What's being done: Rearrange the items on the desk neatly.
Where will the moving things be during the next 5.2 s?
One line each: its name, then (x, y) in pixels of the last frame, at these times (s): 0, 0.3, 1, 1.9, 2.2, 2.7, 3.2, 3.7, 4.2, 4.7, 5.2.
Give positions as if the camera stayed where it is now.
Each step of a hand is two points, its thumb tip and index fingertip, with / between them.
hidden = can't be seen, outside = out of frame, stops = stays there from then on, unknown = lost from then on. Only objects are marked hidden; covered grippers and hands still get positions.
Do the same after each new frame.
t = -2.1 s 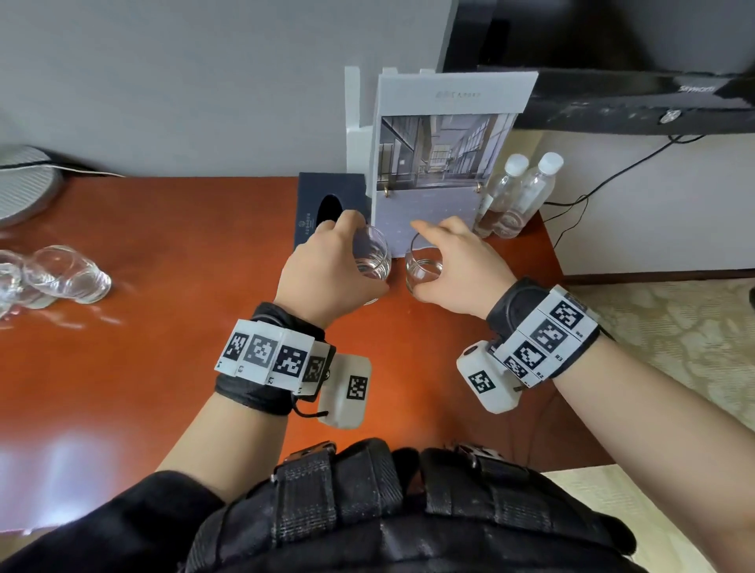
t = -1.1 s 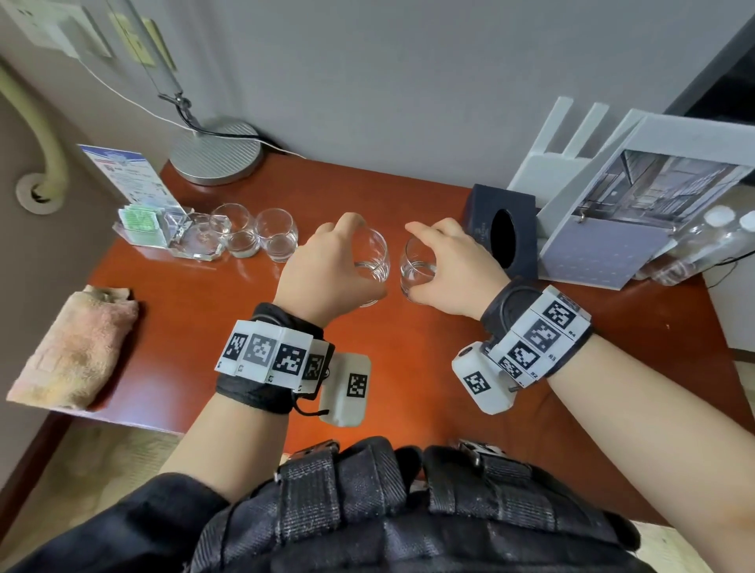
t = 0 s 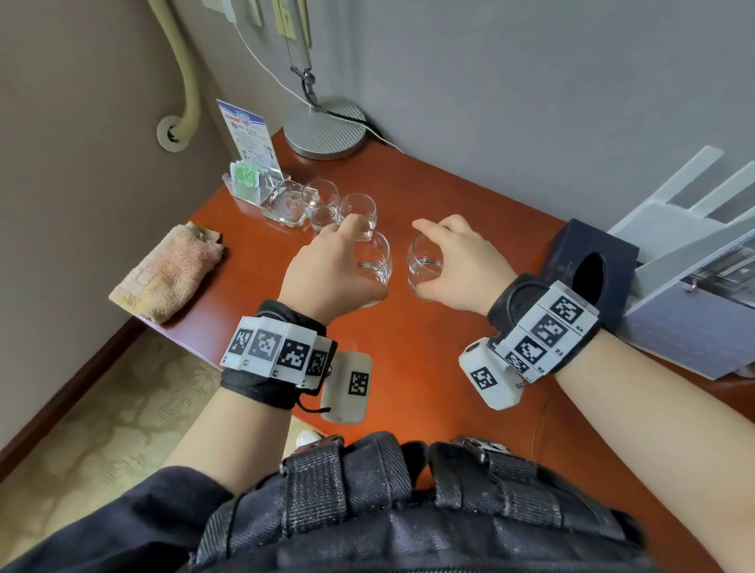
clear drinking glass: (372, 260) (356, 247) (258, 161) (326, 120) (343, 145) (354, 173) (353, 175) (352, 176) (350, 174) stops
clear drinking glass: (426, 262) (410, 252) (322, 174) (377, 156) (378, 171) (379, 193) stops
left hand: (381, 290)/(369, 231) (367, 278)/(352, 215) (268, 186)/(258, 134) (328, 141)/(329, 99) (342, 163)/(348, 127) (341, 185)/(364, 161) (339, 187)/(367, 164) (347, 188)/(371, 159) (350, 182)/(362, 155) (356, 168)/(361, 139) (350, 186)/(360, 178)
right hand: (418, 285)/(414, 219) (403, 274)/(396, 210) (301, 192)/(308, 131) (356, 158)/(375, 118) (357, 173)/(375, 140) (361, 190)/(380, 167) (360, 188)/(378, 167) (357, 183)/(386, 161) (359, 183)/(392, 169) (357, 171)/(390, 152) (369, 205)/(387, 186)

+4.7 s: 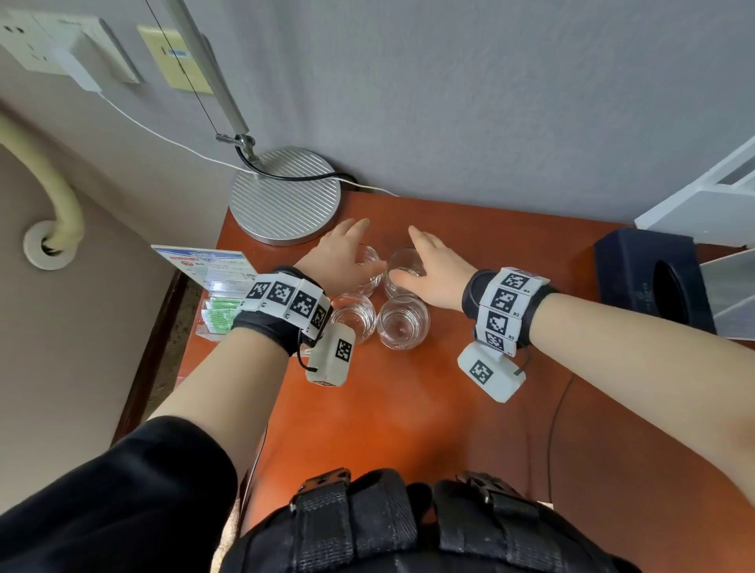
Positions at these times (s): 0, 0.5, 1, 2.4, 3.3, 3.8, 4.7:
left hand: (384, 266)/(365, 217) (414, 317)/(410, 290) (542, 408)/(528, 373) outside/(730, 402) outside outside outside
right hand: (390, 272)/(411, 225) (445, 330)/(445, 288) (577, 427)/(561, 409) outside outside outside outside

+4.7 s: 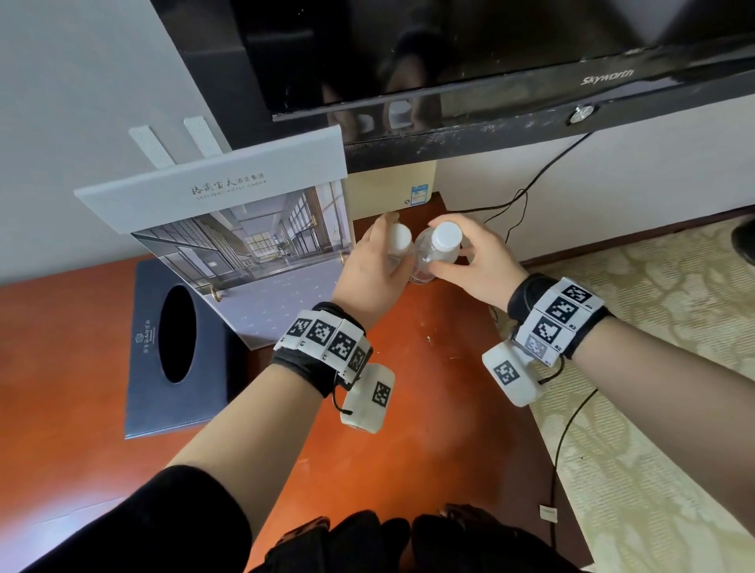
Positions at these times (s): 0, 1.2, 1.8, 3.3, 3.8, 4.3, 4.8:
clear water bottle with white cap: (396, 250) (368, 295) (298, 387) outside outside outside outside
clear water bottle with white cap: (434, 252) (423, 280) (367, 359) outside outside outside outside
left hand: (414, 249)/(397, 214) (395, 274)/(369, 256) (306, 378)/(278, 354) outside outside outside outside
right hand: (430, 265)/(430, 227) (405, 276)/(412, 239) (334, 367)/(336, 326) outside outside outside outside

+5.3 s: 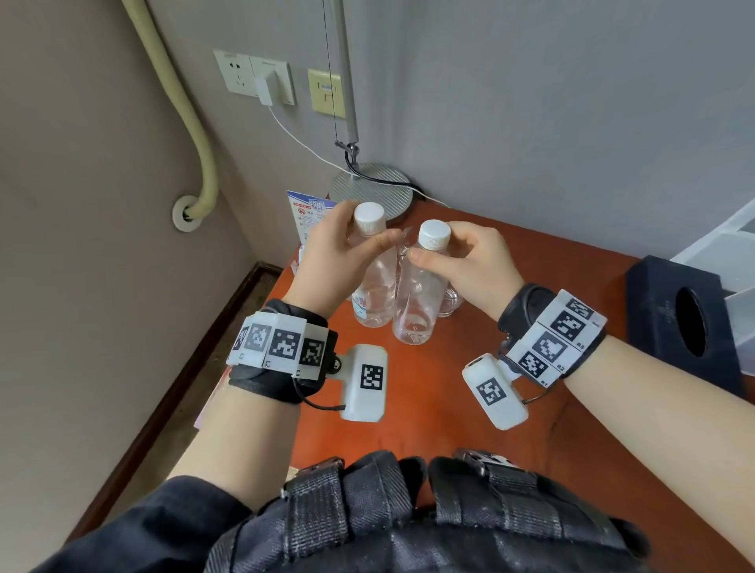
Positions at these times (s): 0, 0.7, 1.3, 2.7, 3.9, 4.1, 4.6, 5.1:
clear water bottle with white cap: (373, 266) (357, 176) (372, 174) (359, 210) stops
clear water bottle with white cap: (422, 284) (407, 189) (419, 173) (384, 218) stops
left hand: (399, 228)/(376, 220) (378, 139)/(361, 128) (389, 153)/(375, 140) (364, 193)/(361, 176) (368, 223)/(370, 191) (379, 247)/(378, 228) (442, 298)/(434, 295) (557, 346)/(545, 336)
right hand: (407, 252)/(416, 245) (395, 163)/(411, 146) (416, 157)/(434, 142) (376, 201)/(389, 195) (388, 223)/(401, 194) (394, 251)/(402, 233) (455, 319)/(458, 312) (580, 369)/(576, 364)

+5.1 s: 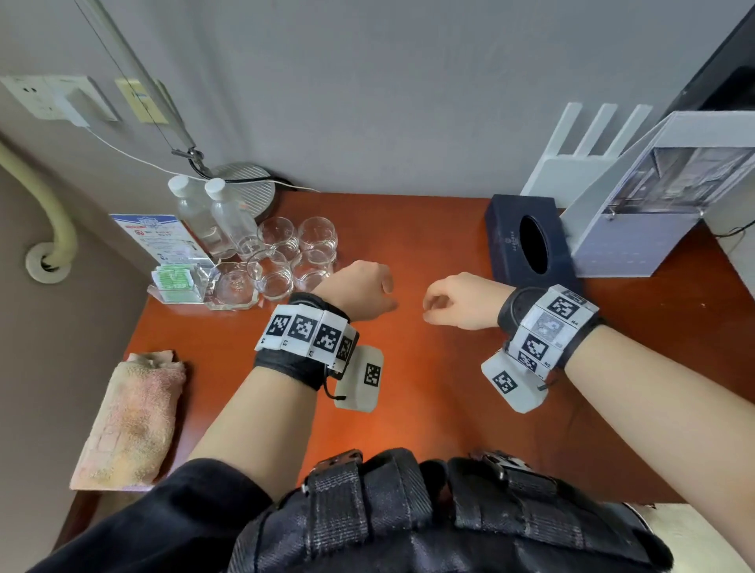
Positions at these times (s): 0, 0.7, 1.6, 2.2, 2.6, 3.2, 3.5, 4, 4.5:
hotel desk calendar stand: (655, 198) (655, 198) (655, 198) (655, 198) (639, 196) (640, 203) (648, 213) (681, 234) (689, 265)
left hand: (396, 300)/(389, 294) (511, 317)/(501, 313) (566, 283)/(555, 279) (637, 205)/(608, 185) (657, 189)/(602, 163) (654, 195)/(615, 169) (662, 200)/(618, 175) (697, 221)/(654, 210) (714, 245)/(684, 248)
right hand: (420, 315)/(423, 311) (542, 333)/(535, 328) (612, 299)/(601, 287) (711, 224)/(722, 205) (702, 203)/(716, 179) (693, 210)/(704, 185) (698, 221)/(713, 201) (754, 239)/(752, 227) outside

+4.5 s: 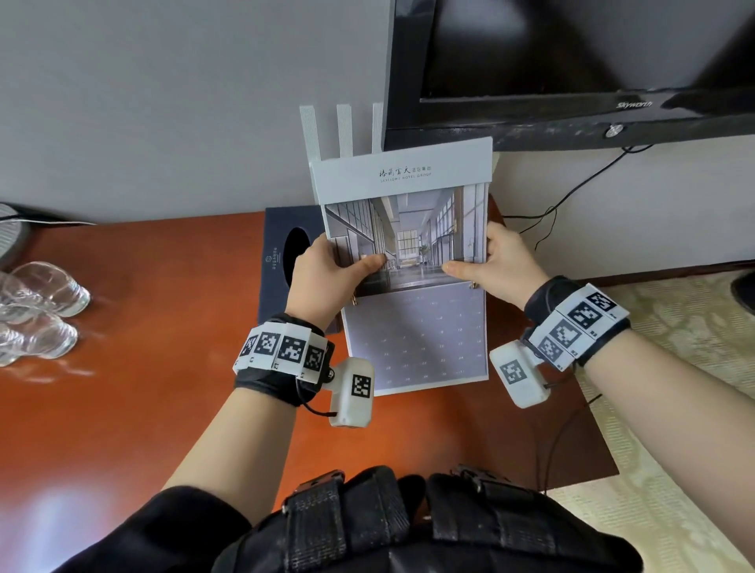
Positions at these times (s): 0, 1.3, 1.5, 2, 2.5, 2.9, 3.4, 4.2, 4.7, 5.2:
hotel desk calendar stand: (409, 268) (86, 353) (64, 351) (85, 308) (64, 260) (15, 148) outside outside outside outside
left hand: (381, 253)/(348, 261) (34, 329)/outside (11, 329)/outside (31, 291)/(12, 308) (7, 245)/outside outside outside outside outside outside
right hand: (438, 262)/(465, 232) (81, 345)/(198, 278) (76, 339)/(170, 296) (95, 295)/(163, 266) (106, 243)/(153, 220) (56, 145)/(123, 122) (16, 111)/(49, 91) (28, 165)/(53, 166) (5, 179)/(31, 181) (3, 181)/(31, 187)

